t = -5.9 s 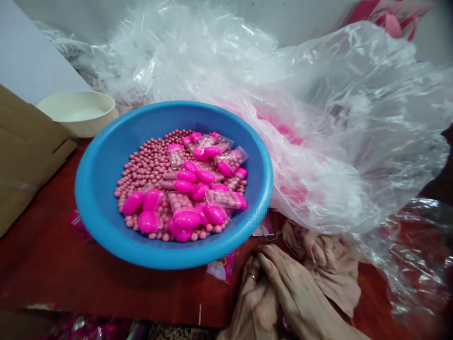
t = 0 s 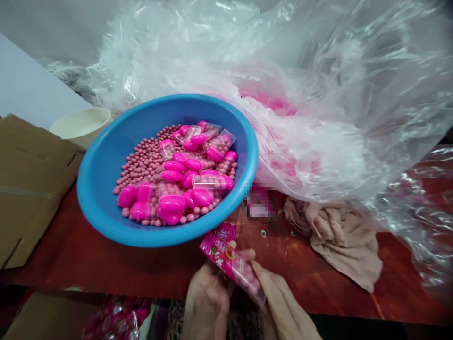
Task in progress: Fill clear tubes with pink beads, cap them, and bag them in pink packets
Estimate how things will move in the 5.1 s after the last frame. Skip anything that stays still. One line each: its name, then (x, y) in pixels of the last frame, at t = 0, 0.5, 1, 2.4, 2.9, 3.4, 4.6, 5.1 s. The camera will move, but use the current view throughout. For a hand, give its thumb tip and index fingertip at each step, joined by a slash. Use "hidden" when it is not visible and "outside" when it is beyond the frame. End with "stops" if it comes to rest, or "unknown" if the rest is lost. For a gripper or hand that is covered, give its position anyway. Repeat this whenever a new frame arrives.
pink printed packet: (224, 253) (230, 250) (234, 249) (254, 245) (271, 253) (265, 259) (84, 251) (84, 251)
clear bead tube with pink cap: (248, 280) (245, 279) (257, 276) (248, 268) (262, 272) hidden hidden hidden
beige cloth rag: (338, 238) (338, 238) (338, 238) (338, 238) (338, 238) (338, 238) (338, 238) (337, 250)
left hand: (214, 281)/(229, 247) (230, 260)/(241, 250) (245, 261)/(254, 261) (260, 279)/(261, 269) (270, 282)/(273, 290) (259, 287)/(254, 297) (103, 271)/(87, 266) unknown

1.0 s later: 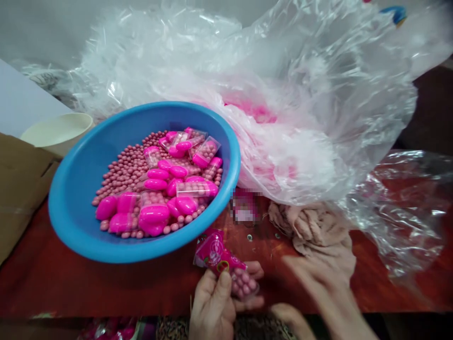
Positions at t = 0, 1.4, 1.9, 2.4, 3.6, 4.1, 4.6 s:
pink printed packet: (218, 257) (237, 251) (252, 258) (246, 265) (62, 269) stops
clear bead tube with pink cap: (242, 282) (233, 275) (246, 278) hidden hidden hidden hidden
beige cloth rag: (317, 236) (317, 236) (317, 236) (317, 236) (317, 236) (318, 251) (320, 279)
left hand: (230, 268)/(240, 266) (244, 286)/(247, 274) (253, 288)/(258, 295) (241, 294)/(239, 304) (81, 291)/(62, 286) unknown
right hand: (283, 272)/(296, 241) (237, 269)/(230, 262) (260, 267)/(245, 252) (231, 275)/(222, 269) unknown

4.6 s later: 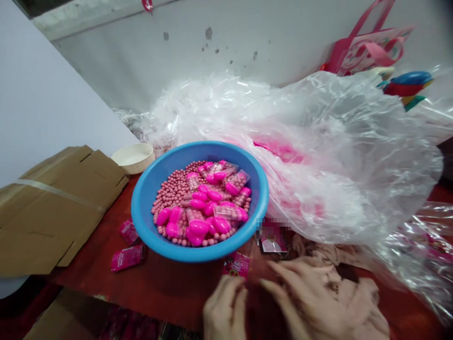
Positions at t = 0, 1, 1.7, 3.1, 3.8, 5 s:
pink printed packet: (236, 266) (255, 282) (267, 279) (268, 293) (220, 256) (172, 211)
pink printed packet: hidden (239, 283) (238, 284) (237, 293) stops
left hand: (239, 289)/(250, 284) (243, 277)/(241, 275) (237, 269)/(235, 257) (265, 285)/(265, 291) (225, 264)/(210, 253) (157, 195)/(163, 197)
right hand: (268, 282)/(268, 267) (260, 282)/(256, 278) (269, 275)/(264, 285) (267, 308)/(267, 304) (233, 272)/(230, 282) (219, 204)/(220, 191)

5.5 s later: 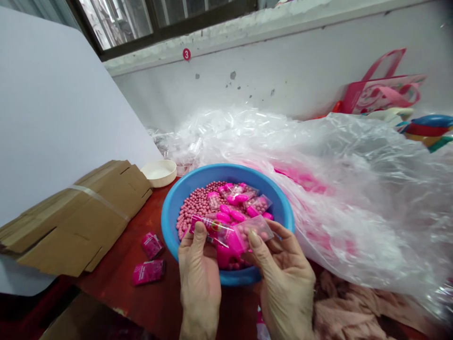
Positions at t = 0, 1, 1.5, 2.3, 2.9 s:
pink printed packet: (212, 231) (217, 222) (221, 220) (230, 226) (238, 227)
clear bead tube with pink cap: (251, 233) (257, 241) (254, 247) (257, 253) (260, 254)
left hand: (205, 216)/(207, 220) (234, 225)/(221, 214) (233, 229)/(219, 219) (242, 239)/(225, 219) (253, 248)/(247, 241)
right hand: (253, 233)/(266, 222) (260, 239)/(274, 235) (248, 246)/(267, 244) (246, 254)/(252, 234) (252, 254)/(256, 236)

